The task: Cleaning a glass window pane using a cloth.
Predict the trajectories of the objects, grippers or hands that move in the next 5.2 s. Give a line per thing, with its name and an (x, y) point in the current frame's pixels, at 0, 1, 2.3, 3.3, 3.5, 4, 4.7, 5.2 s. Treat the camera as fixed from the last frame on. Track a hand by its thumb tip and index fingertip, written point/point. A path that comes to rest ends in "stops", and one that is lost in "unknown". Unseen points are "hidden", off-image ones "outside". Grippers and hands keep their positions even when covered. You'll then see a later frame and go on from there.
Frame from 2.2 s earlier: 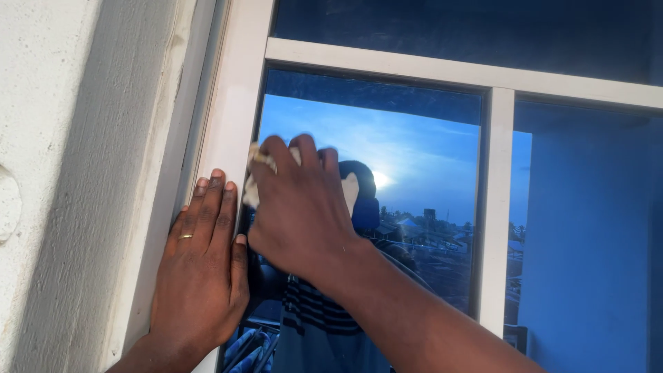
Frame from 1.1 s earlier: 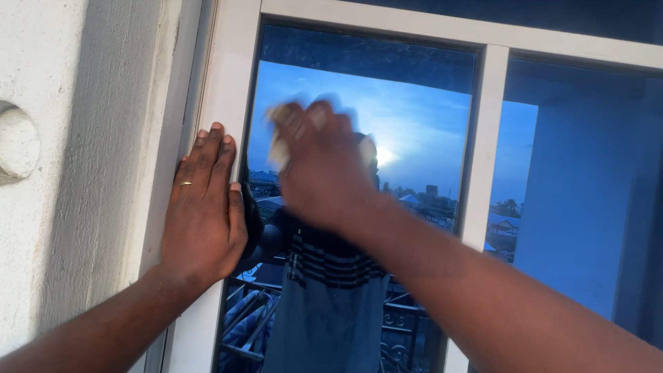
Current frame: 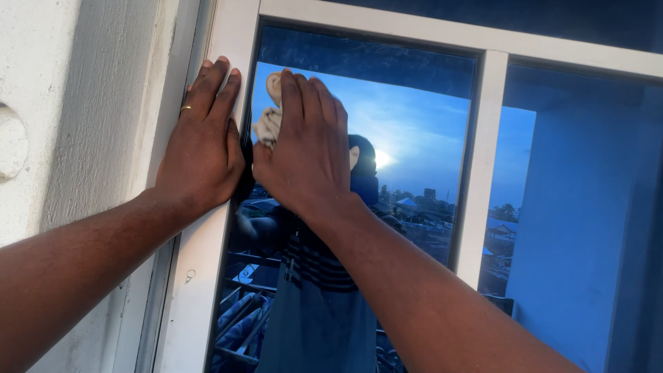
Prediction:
cream cleaning cloth: (285, 122) (233, 227) (301, 153) (363, 145) (315, 164) (399, 150) (373, 168) (327, 95)
left hand: (230, 123)/(230, 74) (226, 121)/(233, 77) (233, 126)/(227, 74) (232, 135)/(235, 84) (234, 137)/(234, 85) (234, 133)/(234, 81) (228, 143)/(229, 90) (333, 180)/(315, 107)
right hand: (265, 143)/(291, 73) (218, 253)/(238, 188) (286, 175)/(296, 128) (347, 133)/(374, 98) (294, 176)/(297, 131) (392, 138)/(416, 108) (360, 176)/(377, 135) (310, 47)/(324, 56)

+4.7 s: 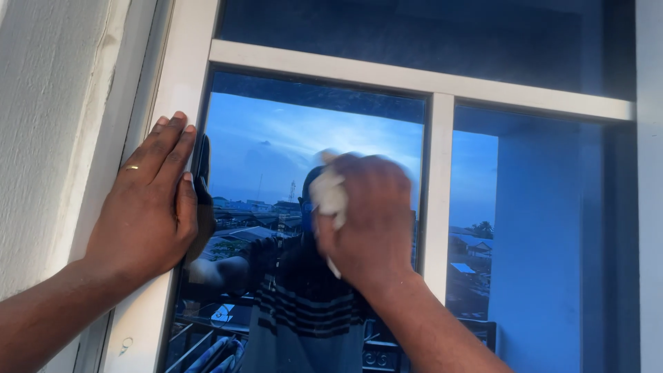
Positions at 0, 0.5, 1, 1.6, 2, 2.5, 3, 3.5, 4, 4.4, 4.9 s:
cream cleaning cloth: (337, 199) (286, 130) (249, 125) (274, 120) (251, 85) (279, 178) (296, 219) (305, 206) (271, 114) (265, 134) (287, 126)
left hand: (186, 181)/(186, 129) (295, 214)/(274, 142) (240, 164)/(205, 72) (272, 145)/(281, 84) (279, 103)/(249, 28) (278, 220)/(304, 145) (299, 267)/(338, 219) (310, 251)/(341, 191) (283, 136)/(281, 66) (276, 140)/(259, 77) (294, 140)/(289, 88)
right hand: (324, 208)/(337, 167) (263, 86)/(284, 92) (361, 140)/(375, 103) (384, 144)/(405, 109) (377, 150)/(399, 105) (383, 146)/(399, 106) (384, 142)/(400, 102) (386, 147)/(399, 107) (390, 149)/(399, 108) (391, 150)/(401, 110) (393, 151)/(405, 110)

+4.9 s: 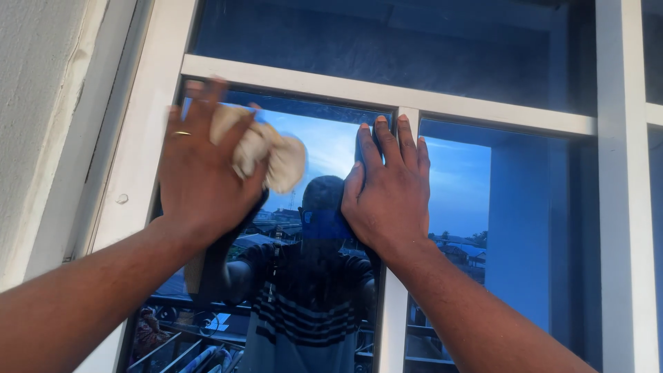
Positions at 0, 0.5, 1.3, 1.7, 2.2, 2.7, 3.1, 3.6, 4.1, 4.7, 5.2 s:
cream cleaning cloth: (254, 147) (250, 138) (304, 214) (245, 133) (244, 125) (229, 109) (325, 157) (235, 88) (221, 91) (265, 95) (343, 129)
left hand: (262, 160)/(255, 111) (259, 147)/(248, 93) (298, 247)/(335, 195) (259, 150)/(228, 91) (247, 139)/(219, 82) (235, 123)/(202, 60) (316, 181)/(354, 125) (250, 108)/(211, 43) (228, 110)/(211, 46) (270, 115)/(257, 51) (346, 150)/(365, 85)
right hand: (358, 168)/(368, 129) (358, 172)/(366, 134) (364, 171)/(366, 132) (365, 176)/(368, 137) (366, 176)/(366, 136) (367, 177)/(368, 136) (365, 174)/(366, 133) (366, 178)/(369, 135) (371, 182)/(371, 136) (371, 183)/(372, 135) (388, 161)/(399, 114)

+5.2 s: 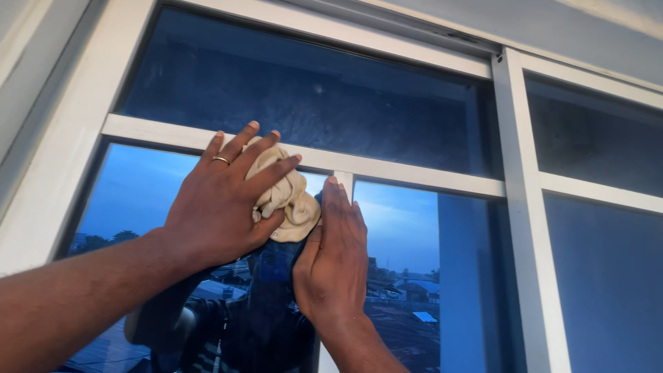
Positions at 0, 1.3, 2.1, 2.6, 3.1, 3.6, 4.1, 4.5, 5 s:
cream cleaning cloth: (281, 195) (271, 226) (241, 283) (230, 295) (247, 312) (224, 309) (209, 307) (188, 199) (177, 265)
left hand: (285, 213)/(300, 156) (277, 248)/(285, 183) (234, 315)/(268, 244) (224, 327)/(248, 256) (238, 349)/(273, 281) (230, 337)/(233, 263) (212, 328)/(215, 258) (192, 215)/(166, 154) (184, 283)/(165, 216)
right hand: (323, 224)/(332, 181) (309, 216)/(325, 190) (315, 231)/(322, 197) (324, 238)/(322, 206) (327, 235)/(326, 205) (331, 236)/(328, 206) (327, 237)/(324, 207) (329, 238)/(323, 208) (333, 238)/(329, 209)

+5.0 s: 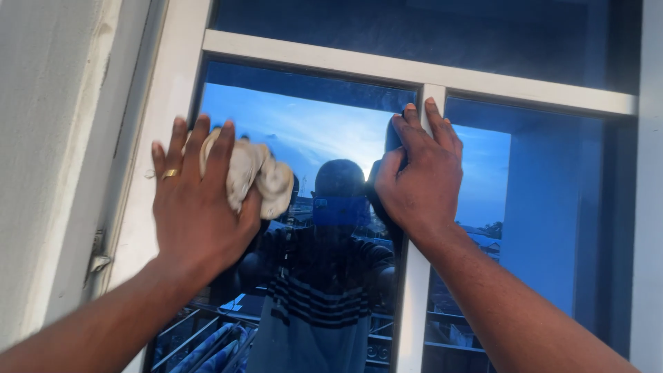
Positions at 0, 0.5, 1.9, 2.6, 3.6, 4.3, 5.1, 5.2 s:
cream cleaning cloth: (243, 174) (259, 205) (302, 158) (338, 244) (318, 246) (323, 217) (350, 213) (302, 268)
left hand: (251, 192)/(228, 124) (261, 230)/(248, 153) (313, 167)/(291, 112) (335, 271)/(356, 203) (326, 290)/(298, 161) (274, 264)/(266, 176) (246, 252)/(246, 193) (240, 254)/(243, 196)
right hand: (400, 154)/(395, 122) (400, 158)/(394, 126) (394, 162)/(392, 127) (387, 157)/(381, 128) (320, 239)/(326, 204) (298, 225)/(316, 184) (321, 211)/(320, 182) (287, 271)/(279, 242)

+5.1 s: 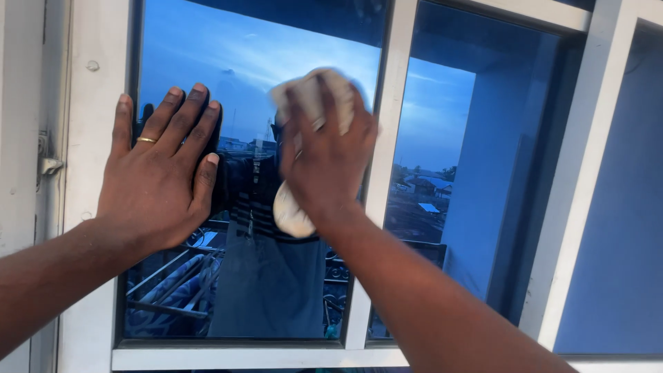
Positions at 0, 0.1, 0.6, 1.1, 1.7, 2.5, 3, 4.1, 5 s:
cream cleaning cloth: (313, 133) (265, 181) (250, 194) (229, 204) (202, 203) (193, 252) (209, 193) (181, 277) (213, 213)
left hand: (210, 162)/(208, 104) (203, 164)/(205, 106) (162, 171)/(145, 109) (148, 171)/(145, 111) (120, 178)/(151, 110) (123, 263)/(129, 191) (131, 267)/(127, 204) (139, 269)/(126, 200) (141, 269)/(125, 201)
right hand: (285, 129)/(285, 98) (250, 183)/(243, 155) (234, 200)/(224, 176) (207, 223)/(192, 203) (183, 221)/(169, 190) (183, 275)/(161, 252) (187, 213)/(174, 183) (171, 319)/(157, 301) (190, 251)/(192, 221)

